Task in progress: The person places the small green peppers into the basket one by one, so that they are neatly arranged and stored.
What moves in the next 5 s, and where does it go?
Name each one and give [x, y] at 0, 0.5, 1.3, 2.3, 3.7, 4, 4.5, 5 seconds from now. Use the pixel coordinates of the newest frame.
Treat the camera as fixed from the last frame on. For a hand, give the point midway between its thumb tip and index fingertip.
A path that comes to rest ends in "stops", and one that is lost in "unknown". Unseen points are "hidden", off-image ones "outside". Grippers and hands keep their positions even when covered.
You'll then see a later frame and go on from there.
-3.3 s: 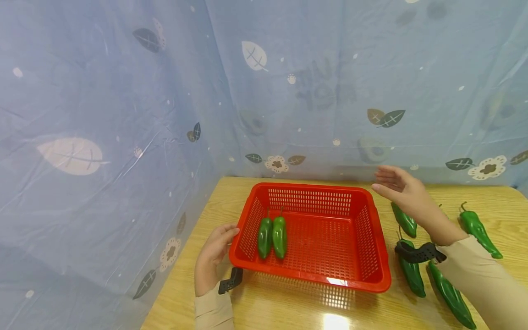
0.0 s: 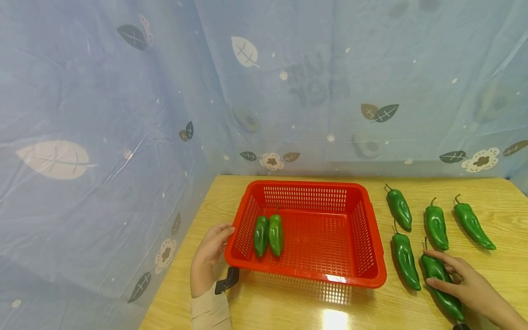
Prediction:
green pepper: [441, 286] [443, 286] [443, 273] [424, 244] [385, 215] [377, 210] [359, 205] [339, 203]
right hand: [428, 267] [432, 267] [438, 252] [420, 225] [380, 199] [372, 193] [353, 188] [331, 188]

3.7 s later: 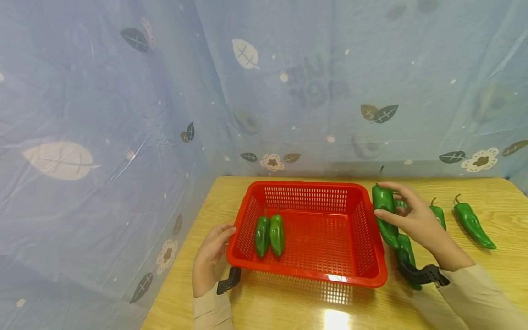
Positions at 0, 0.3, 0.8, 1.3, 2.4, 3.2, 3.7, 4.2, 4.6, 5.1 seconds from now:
green pepper: [385, 214] [378, 209] [360, 205] [339, 203] [300, 214] [291, 232] stops
right hand: [380, 199] [373, 193] [354, 188] [332, 188] [292, 204] [283, 223] stops

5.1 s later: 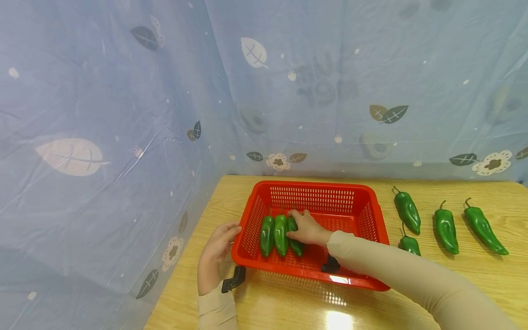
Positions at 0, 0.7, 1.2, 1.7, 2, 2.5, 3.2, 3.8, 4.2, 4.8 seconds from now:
right hand: [288, 226] [288, 224] [289, 224] [294, 213] [298, 204] [312, 194] [342, 179] [395, 194] [409, 220] [413, 243]

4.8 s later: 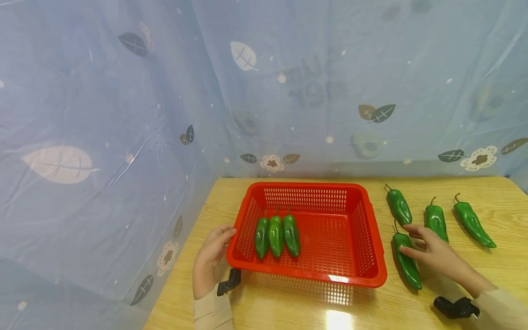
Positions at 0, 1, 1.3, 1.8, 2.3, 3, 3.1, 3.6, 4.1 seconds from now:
green pepper: [407, 260] [405, 259] [406, 259] [404, 245] [397, 230] [387, 215] [385, 213] [375, 208] [365, 204]
right hand: [405, 239] [397, 248] [397, 248] [398, 233] [393, 216] [382, 200] [381, 198] [367, 193] [355, 188]

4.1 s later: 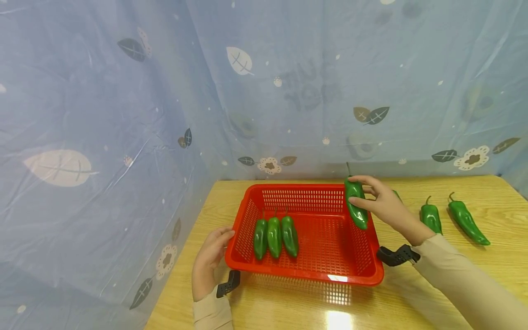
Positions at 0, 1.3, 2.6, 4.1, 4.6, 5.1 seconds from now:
green pepper: [356, 204] [319, 205] [303, 225] [302, 237] stops
right hand: [352, 189] [314, 194] [295, 217] [295, 229] stops

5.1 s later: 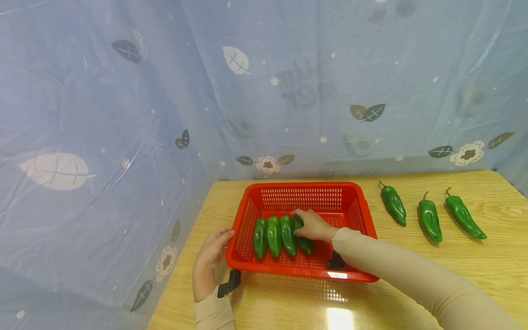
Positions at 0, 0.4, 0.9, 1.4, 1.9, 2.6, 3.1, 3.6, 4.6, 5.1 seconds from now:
right hand: [294, 225] [295, 220] [294, 221] [296, 209] [312, 188] [348, 173] [388, 169] [424, 174] [454, 200] [451, 204]

